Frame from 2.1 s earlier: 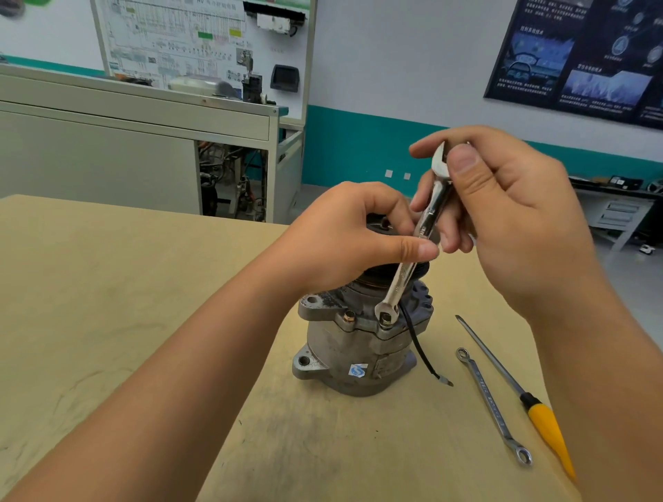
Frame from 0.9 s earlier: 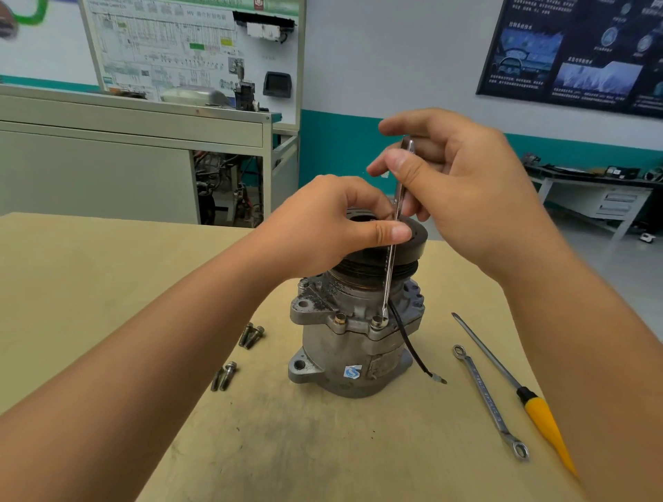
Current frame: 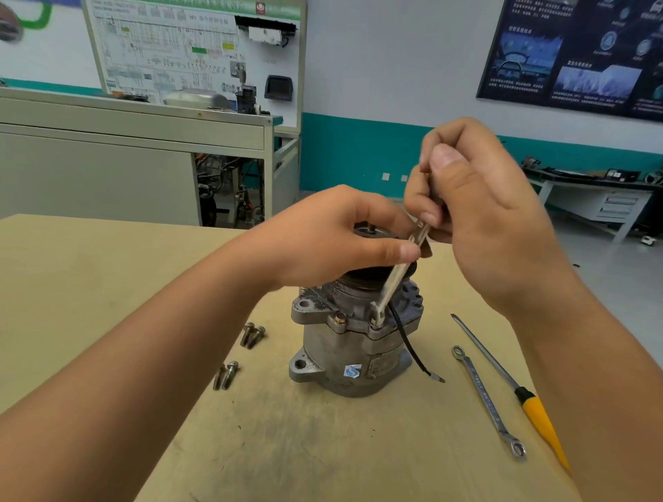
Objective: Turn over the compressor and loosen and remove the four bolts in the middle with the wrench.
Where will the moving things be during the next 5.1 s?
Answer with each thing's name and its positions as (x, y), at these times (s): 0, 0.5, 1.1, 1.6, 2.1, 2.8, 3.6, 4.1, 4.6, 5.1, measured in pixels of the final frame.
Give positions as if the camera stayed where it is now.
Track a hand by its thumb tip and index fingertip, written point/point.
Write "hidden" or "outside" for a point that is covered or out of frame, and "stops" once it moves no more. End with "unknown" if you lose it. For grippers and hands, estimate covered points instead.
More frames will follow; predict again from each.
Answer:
silver open-end wrench: (415, 240) (426, 230) (426, 241) (429, 246) (422, 257) (431, 246) (432, 249) (417, 238) (401, 236) (388, 237)
left hand: (430, 256)/(431, 258) (440, 233)/(439, 229) (444, 244)/(444, 241) (441, 247)/(435, 250) (424, 255)/(429, 258) (439, 243)/(441, 250) (440, 251)/(445, 254) (432, 237)/(429, 245) (413, 232)/(412, 238) (405, 237)/(402, 240)
right hand: (426, 147)/(413, 171) (445, 126)/(431, 144) (449, 142)/(434, 158) (454, 145)/(439, 163) (428, 160)/(413, 179) (461, 142)/(445, 164) (459, 151)/(443, 172) (439, 153)/(414, 173) (381, 153)/(378, 171) (365, 167)/(371, 186)

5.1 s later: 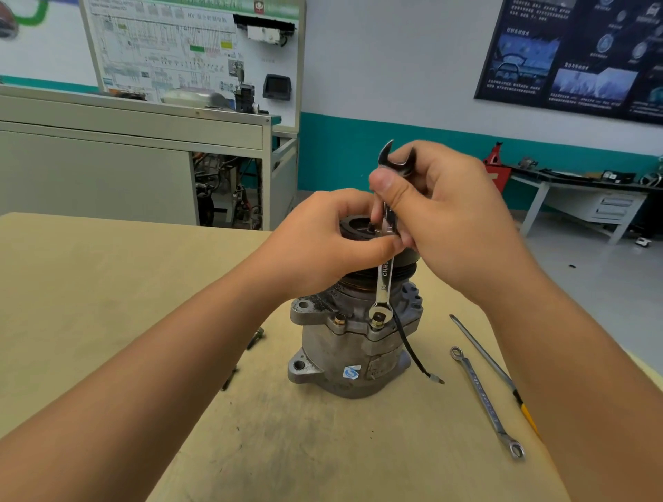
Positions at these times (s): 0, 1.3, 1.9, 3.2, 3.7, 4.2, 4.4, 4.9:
silver open-end wrench: (388, 238) (401, 242) (403, 244) (413, 235) (419, 243) (420, 247) stops
left hand: (405, 239)/(402, 242) (424, 237)/(397, 255) (427, 245)/(426, 239) (413, 266)/(414, 257) (418, 273)/(417, 263) (416, 279)/(412, 273) stops
right hand: (366, 168)/(372, 187) (406, 172)/(391, 197) (395, 185)/(397, 198) (405, 183)/(400, 217) (417, 195)/(405, 231) (414, 194)/(400, 238) (418, 209)/(401, 242) (426, 206)/(408, 240)

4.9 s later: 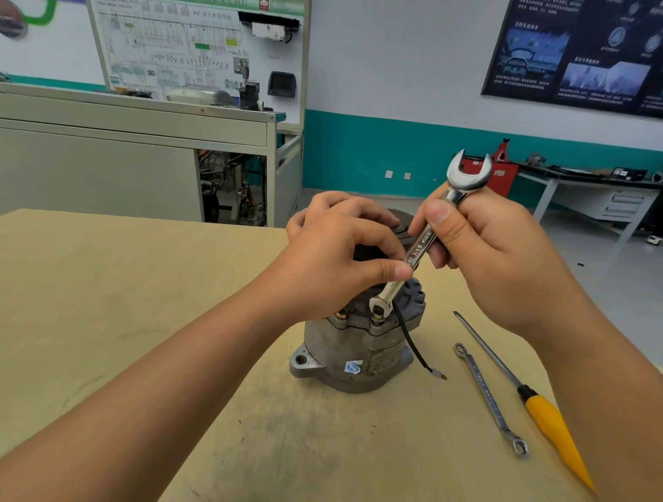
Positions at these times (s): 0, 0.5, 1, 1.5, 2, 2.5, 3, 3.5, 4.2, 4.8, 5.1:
silver open-end wrench: (425, 243) (410, 236) (397, 233) (389, 232) (394, 235) (403, 236) (405, 235) (399, 233) (405, 239) (413, 238) (416, 237)
left hand: (419, 271)/(414, 268) (423, 239)/(427, 235) (409, 241)/(400, 232) (408, 246)/(389, 239) (414, 256)/(413, 248) (433, 262)/(404, 252) (421, 248)/(419, 239) (414, 244)/(395, 240) (433, 246)/(402, 242) (425, 249)/(399, 257) (431, 247)/(424, 246)
right hand: (428, 199)/(409, 234) (412, 185)/(395, 223) (387, 177)/(388, 205) (380, 186)/(375, 218) (366, 199)/(369, 226) (390, 193)/(383, 214) (396, 181)/(391, 222) (390, 183)/(384, 198) (391, 192)/(386, 230) (401, 192)/(398, 219) (406, 178)/(401, 224)

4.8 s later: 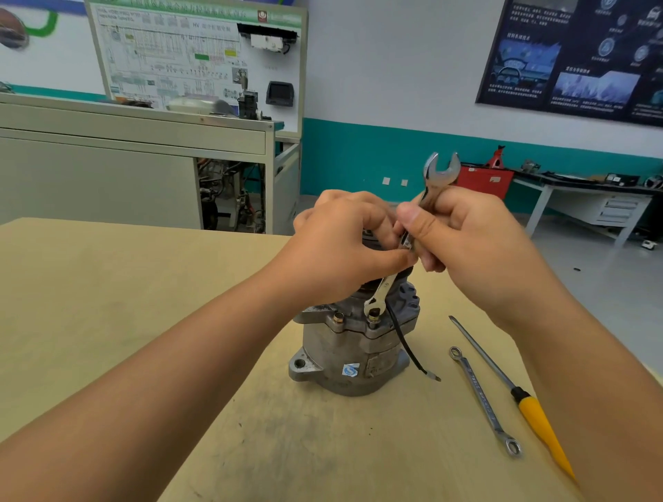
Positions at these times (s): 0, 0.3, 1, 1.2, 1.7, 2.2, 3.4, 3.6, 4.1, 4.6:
silver open-end wrench: (405, 244) (408, 243) (383, 238) (378, 237) (405, 229) (416, 243) (458, 239) (461, 240) (425, 247) (385, 244)
flanged hex bolt: (373, 319) (373, 319) (373, 319) (373, 319) (373, 319) (373, 319) (376, 314) (377, 297) (184, 366) (205, 380)
left hand: (417, 255)/(392, 263) (423, 253)/(416, 252) (421, 255)/(403, 241) (413, 253)/(396, 248) (426, 259)/(415, 254) (437, 275)/(425, 270) (389, 313)/(379, 296) (388, 297)/(379, 284) (193, 347)/(199, 358) (207, 357)/(219, 350)
right hand: (393, 201)/(390, 227) (397, 188)/(393, 231) (372, 185)/(373, 227) (360, 194)/(363, 233) (385, 173)/(396, 232) (400, 194)/(400, 247) (466, 184)/(445, 233) (467, 185)/(446, 232) (427, 188)/(414, 238) (390, 188)/(377, 235)

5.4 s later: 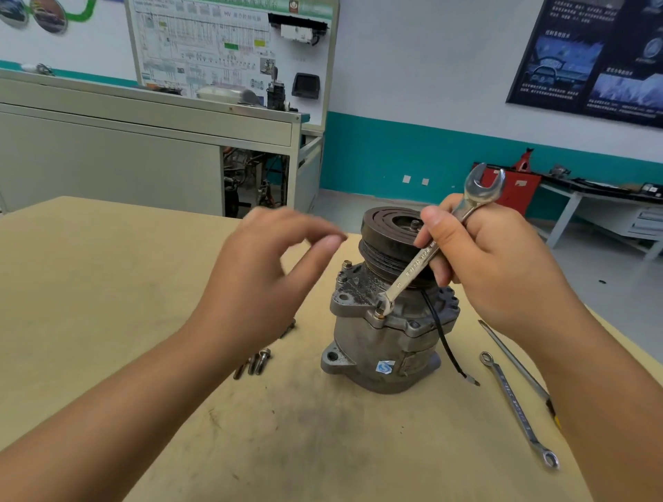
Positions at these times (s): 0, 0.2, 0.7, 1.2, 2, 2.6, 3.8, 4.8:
silver open-end wrench: (430, 250) (433, 251) (432, 242) (434, 247) (432, 244) (421, 246) (436, 243) (442, 241)
left hand: (344, 229)/(354, 234) (406, 207)/(416, 203) (422, 265)/(427, 254) (427, 276)/(422, 270) (422, 277)/(413, 278) (419, 271)/(409, 275) (387, 327)/(351, 250) (414, 301)/(388, 308)
right hand: (423, 204)/(412, 249) (433, 206)/(415, 250) (424, 205)/(415, 244) (438, 215)/(414, 250) (429, 211)/(412, 246) (498, 136)/(439, 177) (475, 126)/(466, 179) (389, 170)/(468, 192)

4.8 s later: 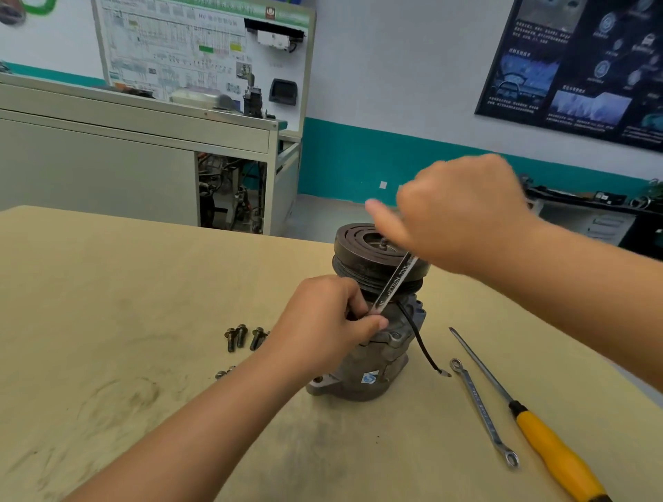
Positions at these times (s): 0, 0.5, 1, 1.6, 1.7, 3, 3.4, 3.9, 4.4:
silver open-end wrench: (410, 261) (403, 277) (444, 282) (481, 416) (483, 415) (462, 353) (461, 349) (445, 328) (486, 317)
flanged hex bolt: (358, 330) (358, 330) (358, 330) (358, 330) (358, 330) (403, 340) stops
left hand: (387, 315)/(362, 323) (392, 321)/(359, 327) (374, 354)/(349, 297) (400, 356)/(341, 265) (400, 353)/(333, 262) (401, 361)/(367, 276) (399, 362)/(363, 280) (397, 367)/(380, 293) (397, 364)/(368, 274)
right hand: (361, 196)/(432, 219) (396, 281)/(427, 264) (425, 268)/(467, 273) (449, 390)/(448, 425) (451, 388)/(452, 424) (430, 339)/(471, 372) (446, 347)/(455, 365) (422, 302)/(448, 331) (460, 311)/(506, 346)

